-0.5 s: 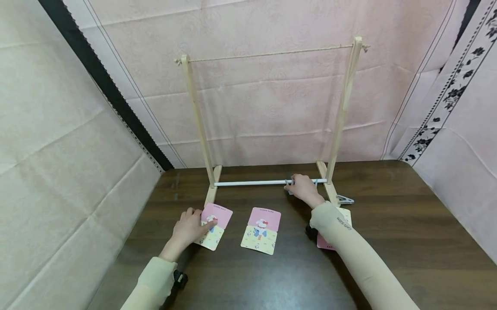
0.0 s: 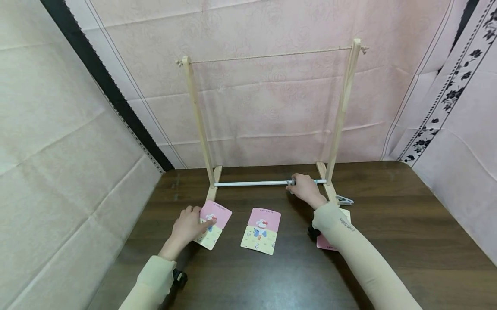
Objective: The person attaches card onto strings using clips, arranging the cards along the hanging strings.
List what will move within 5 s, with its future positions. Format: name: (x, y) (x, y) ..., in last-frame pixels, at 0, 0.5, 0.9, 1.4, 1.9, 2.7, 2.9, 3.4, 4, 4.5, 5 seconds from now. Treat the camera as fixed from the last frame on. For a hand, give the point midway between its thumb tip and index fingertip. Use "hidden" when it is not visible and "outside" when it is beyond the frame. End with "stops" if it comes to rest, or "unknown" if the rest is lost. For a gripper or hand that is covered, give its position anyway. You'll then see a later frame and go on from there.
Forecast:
pink and yellow cartoon card: (212, 226) (211, 223) (210, 221) (210, 213) (208, 205) (211, 175) (214, 166) (225, 144) (239, 122) (251, 108) (265, 97)
grey-blue plastic clip: (290, 183) (293, 180) (293, 179) (296, 175) (301, 172) (317, 168) (319, 167) (327, 165) (334, 167) (341, 167) (348, 168)
left hand: (205, 216) (206, 214) (206, 211) (205, 202) (203, 193) (205, 163) (207, 153) (216, 133) (229, 110) (239, 96) (249, 89)
right hand: (287, 183) (290, 181) (289, 178) (290, 174) (296, 172) (311, 169) (314, 168) (323, 166) (330, 167) (335, 166) (342, 167)

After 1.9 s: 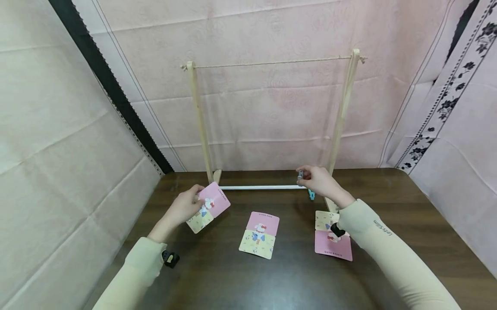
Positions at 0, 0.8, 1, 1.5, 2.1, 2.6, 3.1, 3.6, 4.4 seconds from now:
pink and yellow cartoon card: (208, 208) (212, 177) (216, 168) (226, 147) (242, 125) (253, 112) (267, 101) (272, 99) (266, 99)
grey-blue plastic clip: (301, 177) (316, 172) (319, 171) (327, 170) (333, 172) (339, 171) (346, 173) (352, 174) (370, 166)
left hand: (203, 195) (206, 165) (208, 156) (218, 136) (231, 113) (242, 101) (252, 94) (256, 95) (251, 96)
right hand: (295, 176) (311, 173) (313, 172) (322, 171) (329, 172) (334, 171) (341, 172) (347, 172) (364, 165)

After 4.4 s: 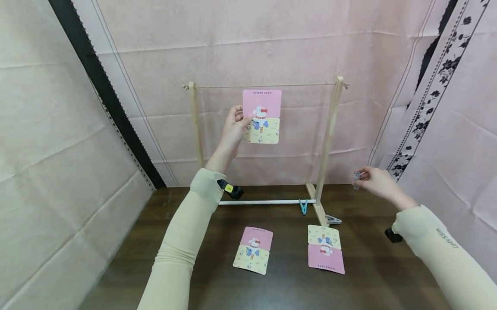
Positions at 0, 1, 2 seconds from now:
grey-blue plastic clip: (356, 179) (380, 113) hidden
right hand: (351, 178) (376, 110) unknown

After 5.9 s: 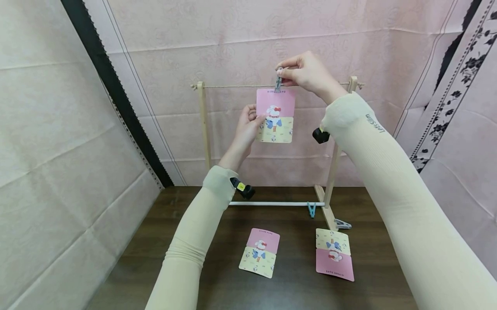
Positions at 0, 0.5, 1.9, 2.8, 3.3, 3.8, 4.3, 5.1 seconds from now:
left hand: (262, 111) (262, 109) (262, 110) (262, 110) (262, 110) (262, 111) (260, 117) (254, 142)
right hand: (276, 71) (276, 73) (274, 73) (272, 73) (273, 71) (275, 71) (281, 68) (302, 89)

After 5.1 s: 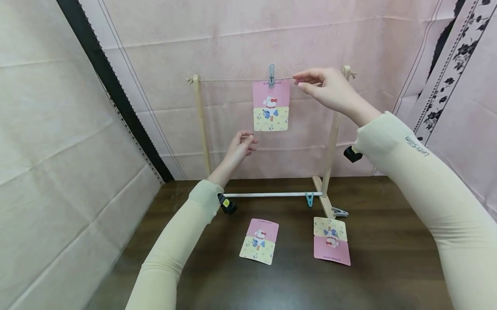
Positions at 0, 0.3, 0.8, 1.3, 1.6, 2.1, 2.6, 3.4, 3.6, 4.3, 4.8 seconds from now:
left hand: (251, 135) (246, 142) (237, 151) (233, 165) (233, 171) (230, 180) (222, 196) (211, 211) (212, 211) (228, 211) (241, 208)
right hand: (295, 81) (303, 97) (322, 114) (332, 140) (333, 154) (337, 174) (354, 182) (350, 199) (347, 201) (342, 207) (341, 208)

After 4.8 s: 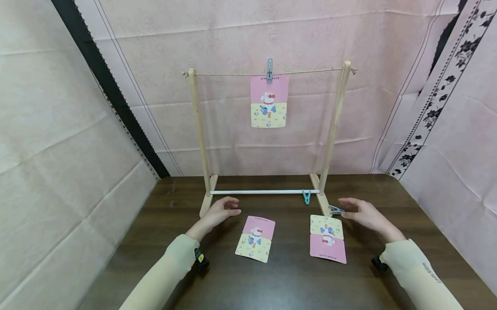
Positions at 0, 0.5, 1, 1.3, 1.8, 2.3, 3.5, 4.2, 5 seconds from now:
pink and yellow cartoon card: (256, 239) (256, 239) (256, 239) (256, 239) (255, 239) (256, 238) (252, 230) (251, 222) (251, 215)
left hand: (237, 206) (248, 207) (258, 216) (260, 220) (258, 225) (258, 225) (253, 215) (249, 203) (245, 200)

